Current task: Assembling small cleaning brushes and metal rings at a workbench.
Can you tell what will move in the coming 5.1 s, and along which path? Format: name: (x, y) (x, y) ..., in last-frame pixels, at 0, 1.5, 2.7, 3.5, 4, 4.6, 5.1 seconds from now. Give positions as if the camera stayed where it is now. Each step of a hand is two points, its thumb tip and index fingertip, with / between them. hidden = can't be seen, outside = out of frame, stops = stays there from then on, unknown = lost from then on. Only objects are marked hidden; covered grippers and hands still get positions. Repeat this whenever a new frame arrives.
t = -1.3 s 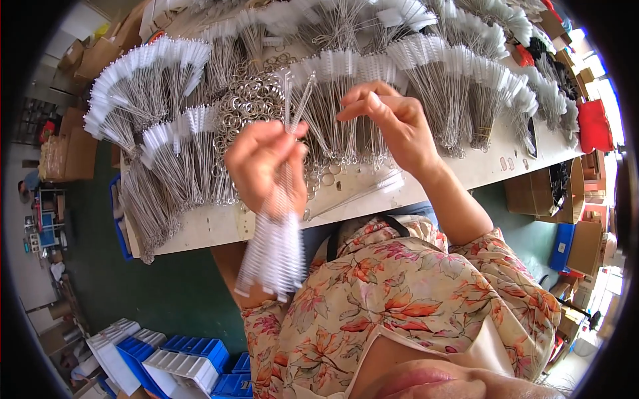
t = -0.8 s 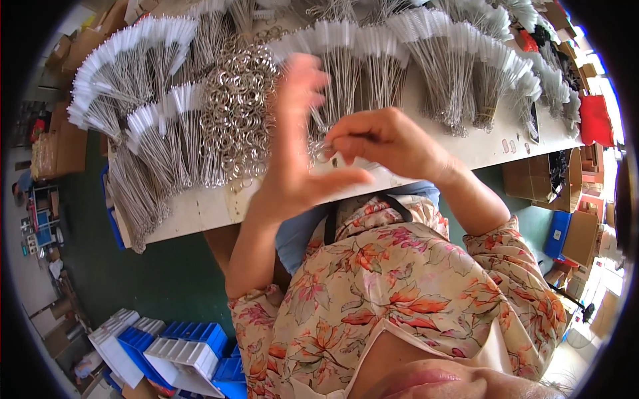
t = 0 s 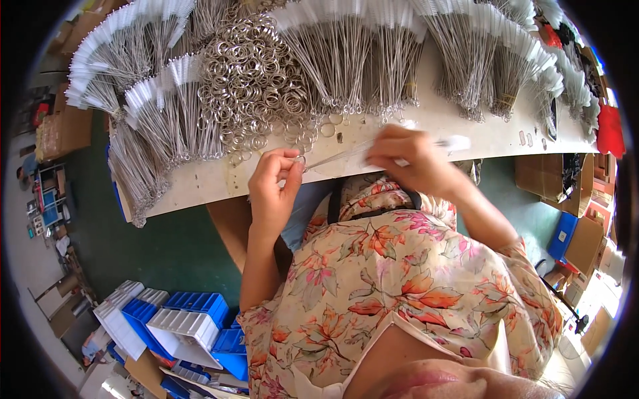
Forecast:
set of cleaning brushes on a metal ring: (384, 152) (270, 220) (212, 297) (268, 243) (292, 205) (301, 208) (288, 224)
left hand: (299, 162)/(295, 166) (247, 184)/(249, 171) (215, 286)/(217, 282) (270, 231)/(269, 227) (300, 194)/(302, 193) (298, 202)/(300, 196) (291, 216)/(289, 219)
right hand: (382, 159)/(376, 154) (295, 183)/(285, 178) (224, 280)/(219, 277) (250, 207)/(243, 212) (251, 211)/(245, 216) (243, 214)/(236, 216) (248, 215)/(241, 216)

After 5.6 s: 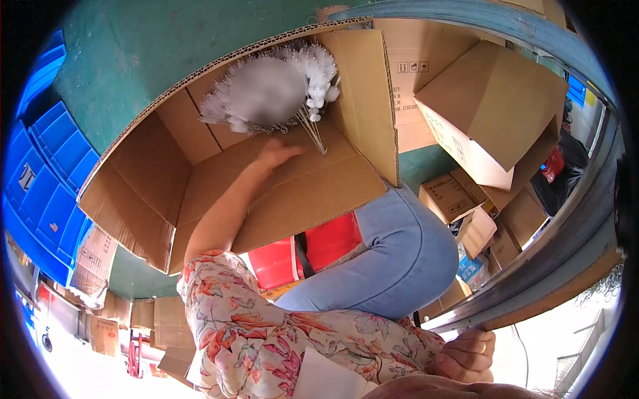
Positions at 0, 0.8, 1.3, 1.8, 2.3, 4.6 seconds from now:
heap of white-bristled brush sets: (272, 90) (254, 94) (259, 93) (261, 94) (264, 95) (252, 92)
left hand: (297, 143)/(284, 134) (242, 123)/(237, 121) (270, 127)/(264, 119) (265, 127)/(260, 125) (254, 136)/(245, 135) (306, 63)/(294, 64)

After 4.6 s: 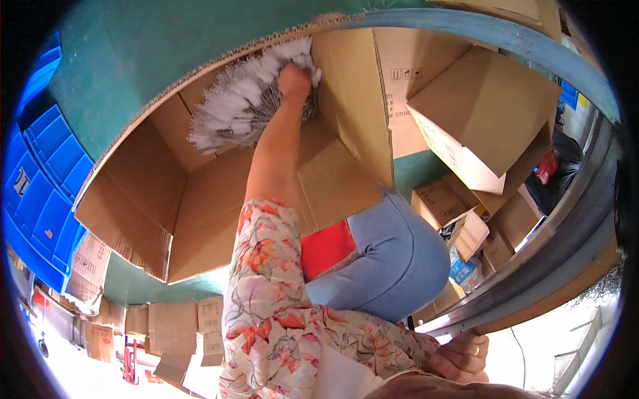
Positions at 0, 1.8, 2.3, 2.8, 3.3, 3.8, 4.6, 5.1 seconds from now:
heap of white-bristled brush sets: (255, 100) (257, 90) (257, 90) (257, 90) (245, 89) (240, 89) stops
small set of wire brushes: hidden (241, 136) (241, 136) (241, 136) (241, 136) (241, 136) (224, 136) (162, 150)
left hand: (308, 73)/(296, 74) (221, 143)/(222, 146) (272, 139)/(276, 139) (280, 119)/(283, 117) (309, 69)/(299, 69) (236, 144)/(241, 148) (226, 132)/(236, 125) (170, 151)/(173, 146)

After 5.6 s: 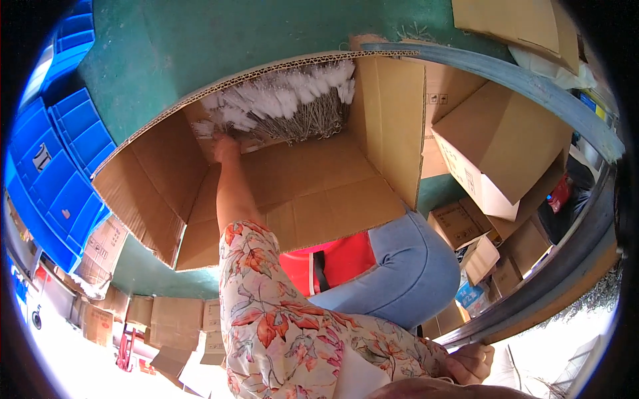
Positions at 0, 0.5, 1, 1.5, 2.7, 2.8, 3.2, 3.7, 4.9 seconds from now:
small set of wire brushes: (216, 133) (229, 133) hidden hidden hidden hidden hidden hidden hidden
left hand: (236, 136)/(215, 134) (253, 135)/(232, 132) (231, 120)/(228, 118) (247, 136)/(244, 131) (260, 138)/(268, 134) (260, 139)/(270, 135) (255, 129)/(261, 126) (336, 141)/(335, 129) unknown

